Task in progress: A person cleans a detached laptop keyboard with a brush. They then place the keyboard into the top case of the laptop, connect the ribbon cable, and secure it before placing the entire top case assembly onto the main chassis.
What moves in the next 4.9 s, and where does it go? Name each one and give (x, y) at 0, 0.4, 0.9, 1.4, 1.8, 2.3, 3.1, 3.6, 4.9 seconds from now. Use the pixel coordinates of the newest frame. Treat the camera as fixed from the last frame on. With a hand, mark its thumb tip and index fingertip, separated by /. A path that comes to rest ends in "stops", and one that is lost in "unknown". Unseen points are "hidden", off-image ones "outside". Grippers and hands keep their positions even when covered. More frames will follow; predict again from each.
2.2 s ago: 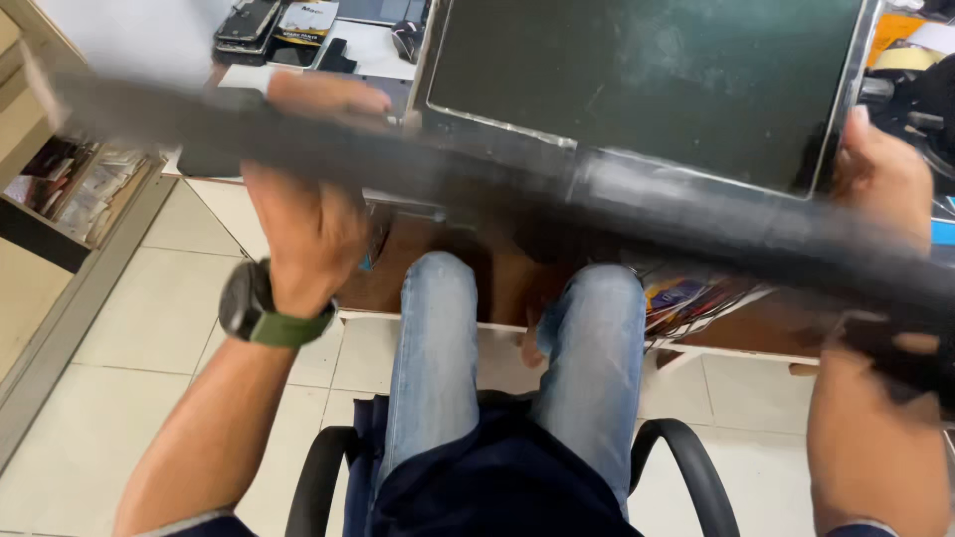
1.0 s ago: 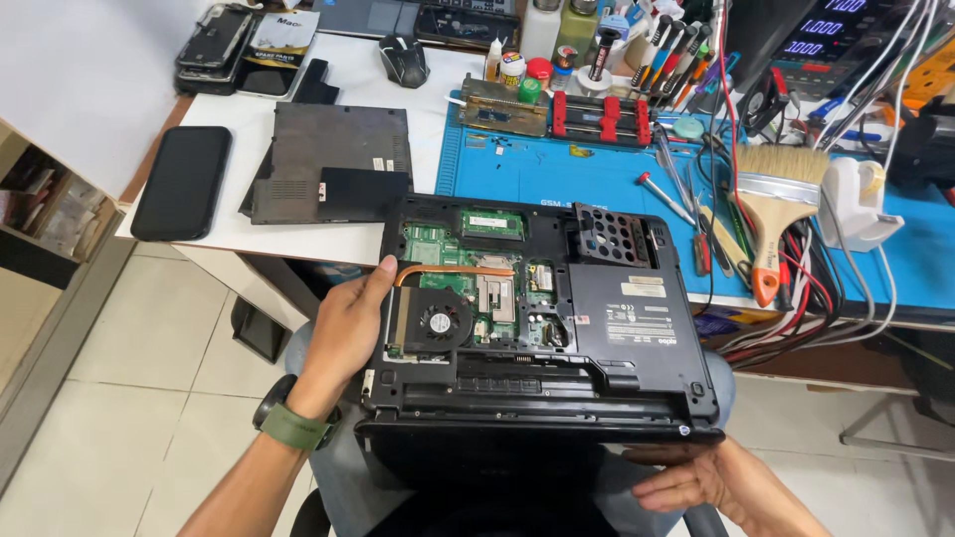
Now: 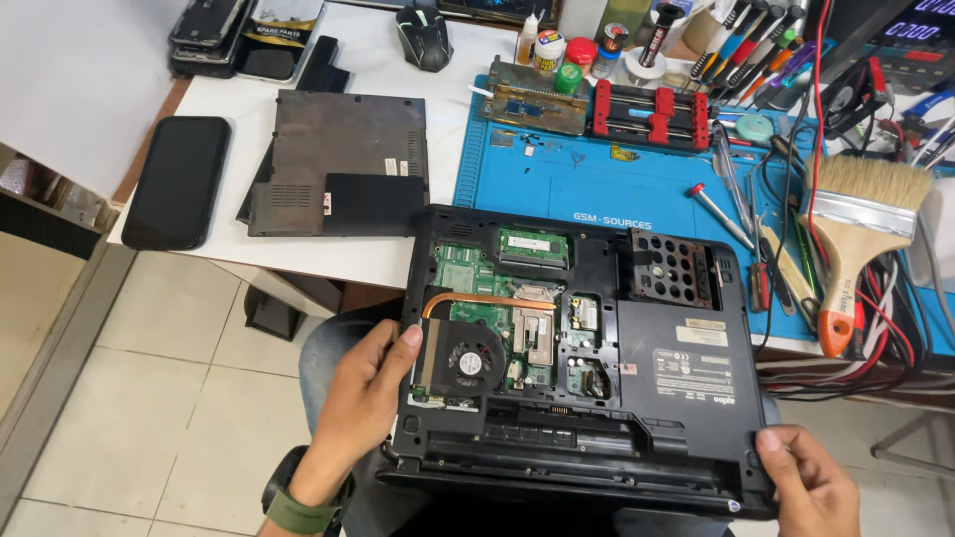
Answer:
black laptop with open underside: (576, 355) (590, 349) (591, 334) (588, 324) (597, 286) (592, 290) (566, 263) (622, 365) (622, 365)
large black vented cover panel: (343, 158) (343, 158) (343, 158) (343, 158) (343, 158) (343, 158) (343, 158) (343, 158) (216, 83)
small black drive bay cover: (373, 204) (373, 204) (373, 204) (373, 204) (373, 204) (373, 204) (373, 204) (373, 204) (276, 167)
silver screwdriver with red cap: (721, 215) (721, 215) (721, 215) (721, 215) (721, 215) (708, 199) (705, 188) (684, 216) (694, 202)
left hand: (416, 340)/(383, 379) (427, 335)/(402, 377) (411, 362)/(432, 345) (418, 367)/(437, 346) (421, 373)/(439, 349) (426, 409)/(423, 370) (447, 401)/(450, 343) (318, 282)/(289, 275) (212, 196)/(166, 197)
right hand: (769, 443)/(761, 462) (782, 450)/(770, 459) (783, 432)/(771, 450) (772, 407)/(764, 428) (815, 393)/(801, 396) (709, 202)/(721, 199) (697, 205)/(706, 189) (663, 231)/(683, 225) (669, 221)/(677, 206)

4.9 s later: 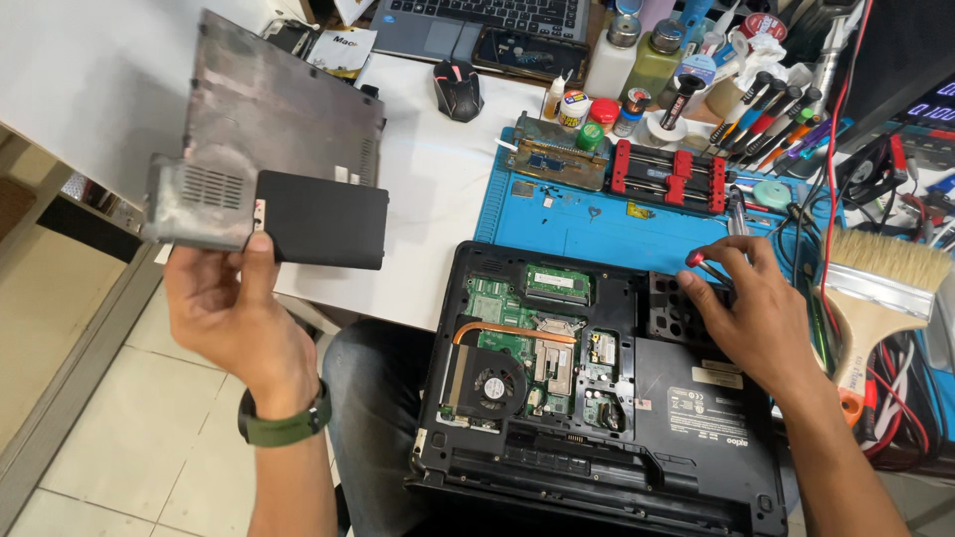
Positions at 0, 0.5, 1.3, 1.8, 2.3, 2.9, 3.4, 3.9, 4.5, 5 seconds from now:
large black vented cover panel: (276, 142) (604, 279) (658, 262) (615, 301) (595, 302) (593, 320) (613, 314) (514, 241) (547, 232) (329, 177)
small black drive bay cover: (321, 219) hidden hidden hidden hidden hidden hidden hidden hidden (715, 316)
silver screwdriver with red cap: (712, 270) (693, 393) (743, 365) (718, 371) (914, 391) (720, 309) (583, 322) (746, 277) (661, 350) (800, 331)
left hand: (263, 244)/(223, 243) (573, 458)/(605, 419) (491, 326)/(499, 278) (533, 362)/(541, 344) (517, 370)/(515, 372) (516, 389)/(522, 357) (530, 389)/(531, 381) (471, 326)/(476, 309) (481, 321)/(487, 288) (326, 297)/(319, 264)
right hand: (686, 288)/(695, 272) (716, 445)/(606, 376) (667, 404)/(647, 351) (662, 408)/(637, 355) (950, 400)/(893, 327) (699, 339)/(695, 317) (603, 369)/(568, 348) (724, 317)/(707, 286) (615, 349)/(610, 363) (757, 348)/(758, 353)

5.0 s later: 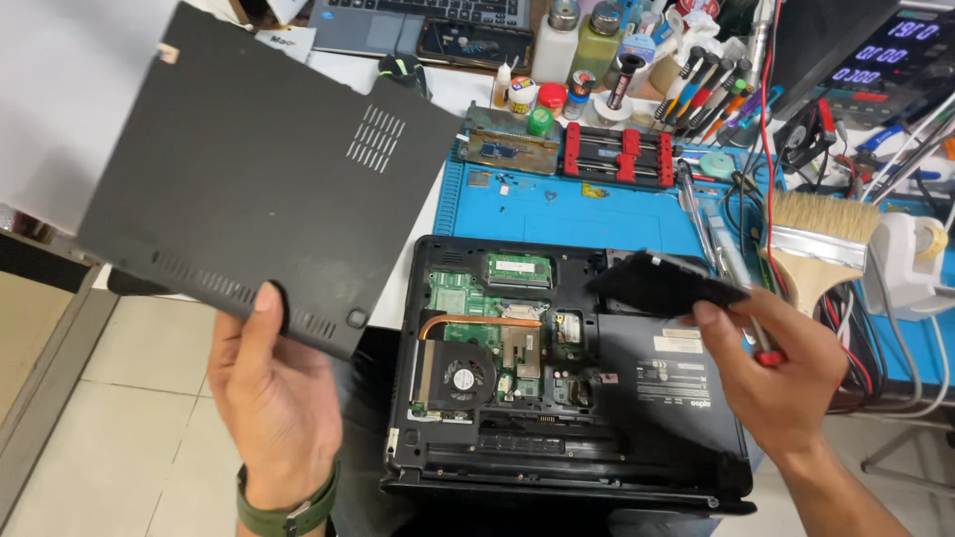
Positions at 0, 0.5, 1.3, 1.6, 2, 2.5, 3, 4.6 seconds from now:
large black vented cover panel: (261, 179) (347, 234) (306, 226) stops
small black drive bay cover: (664, 285) (650, 370) (656, 371) (656, 371) (669, 364) (525, 341) (544, 401) (211, 396)
silver screwdriver with red cap: (742, 291) (679, 386) (736, 321) (728, 289) (735, 281) (753, 306) (750, 317) (713, 387)
wooden paintbrush with orange tip: (815, 261) (815, 261) (815, 261) (815, 261) (815, 261) (815, 261) (815, 261) (690, 219)
left hand: (269, 304)/(259, 270) (311, 315)/(314, 295) (280, 308)/(261, 309) (549, 404)/(535, 337) (651, 424)/(650, 339) (501, 361)/(536, 299) (496, 342)/(573, 324) (109, 426)/(196, 345)
right hand: (704, 312)/(705, 316) (656, 430)/(672, 411) (765, 362)/(745, 336) (744, 328)/(729, 308) (730, 321)/(729, 304) (767, 343)/(765, 326) (782, 358)/(777, 346) (560, 374)/(524, 334)

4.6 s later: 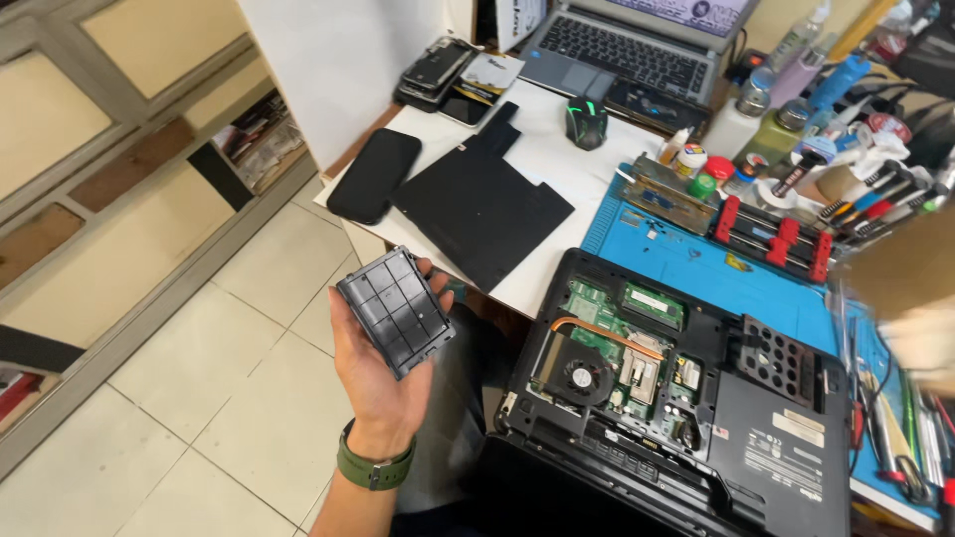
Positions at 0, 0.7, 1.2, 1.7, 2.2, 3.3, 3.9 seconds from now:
small black drive bay cover: (395, 309) (271, 405) (233, 373) (194, 383) (203, 374) (206, 380) (199, 360)
wooden paintbrush with orange tip: (903, 283) (175, 347) (187, 307) (190, 337) (194, 319) (234, 314) (225, 321)
left hand: (329, 301)/(398, 267) (179, 388)/(227, 351) (165, 388)/(211, 334) (131, 414)/(156, 339) (133, 420)/(163, 338) (140, 385)/(192, 319) (114, 398)/(167, 307)
right hand: (716, 387)/(684, 346) (202, 359)/(181, 332) (206, 328)/(222, 328) (228, 358)/(209, 352) (236, 354)/(218, 352) (257, 352)/(229, 325) (253, 366)/(230, 341)

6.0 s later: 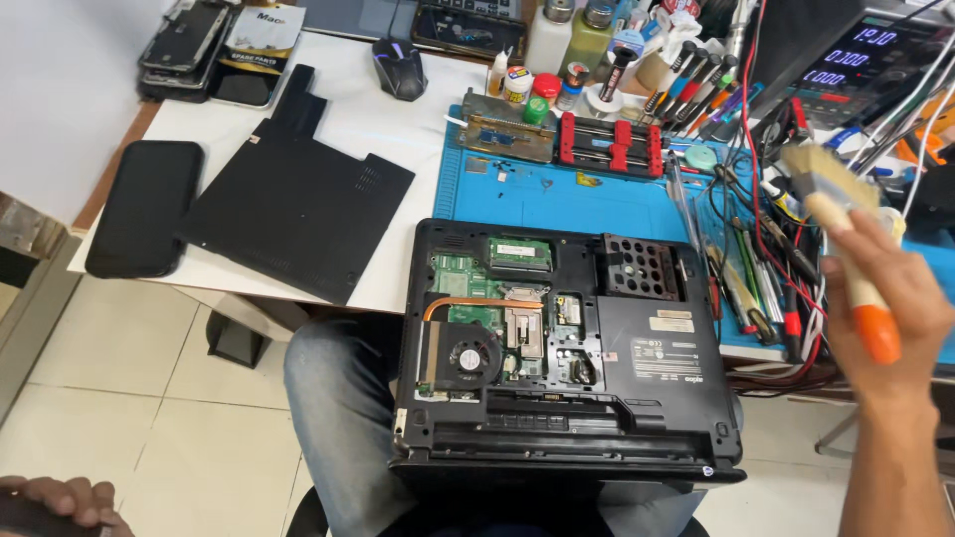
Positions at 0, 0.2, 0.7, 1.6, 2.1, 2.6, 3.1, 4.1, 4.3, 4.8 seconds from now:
small black drive bay cover: (37, 515) (55, 433) (590, 218) (697, 246) (703, 206) (659, 250) (674, 232) (653, 268) (649, 269) (640, 270)
wooden paintbrush with orange tip: (840, 231) (793, 257) (777, 253) (789, 244) stops
left hand: (14, 490)/(48, 482) (25, 411)/(43, 404) (617, 283)/(575, 188) (712, 225)/(702, 173) (674, 237)/(650, 215) (595, 278)/(593, 258) (621, 329)/(612, 286) (584, 295)/(588, 257) (578, 291)/(587, 258) (573, 246)/(579, 217)
right hand: (834, 264)/(838, 239) (809, 320)/(781, 258) (802, 298)/(781, 262) (714, 240)/(707, 205) (672, 279)/(747, 182) (661, 305)/(643, 243) (668, 287)/(654, 225) (655, 316)/(629, 269) (650, 318)/(622, 272) (643, 314)/(618, 282)

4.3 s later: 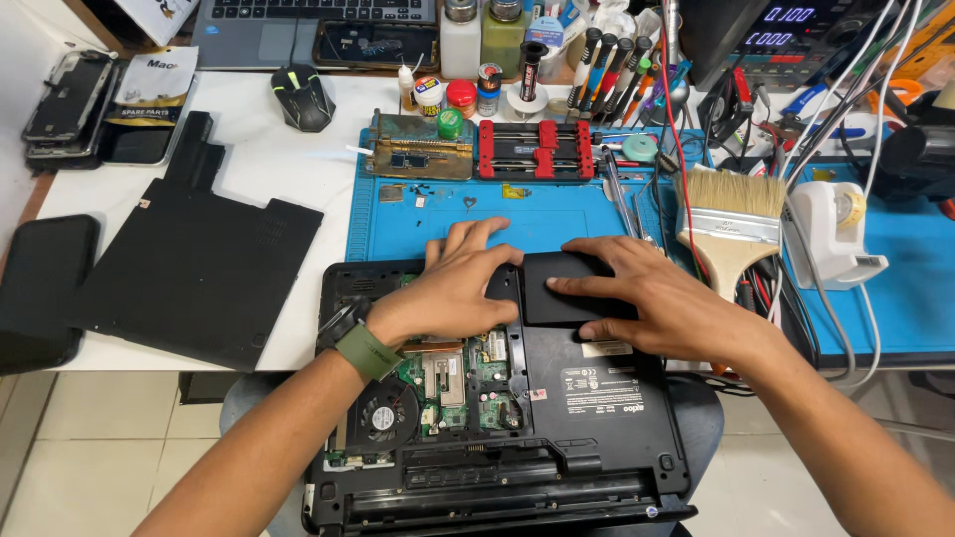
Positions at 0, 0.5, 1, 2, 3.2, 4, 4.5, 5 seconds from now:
left hand: (507, 319)/(521, 278) (491, 274)/(498, 239) (499, 308)/(500, 268) (500, 311)/(502, 278) (524, 301)/(519, 276) (514, 305)/(517, 277) (509, 304)/(517, 271) (507, 303)/(511, 259)

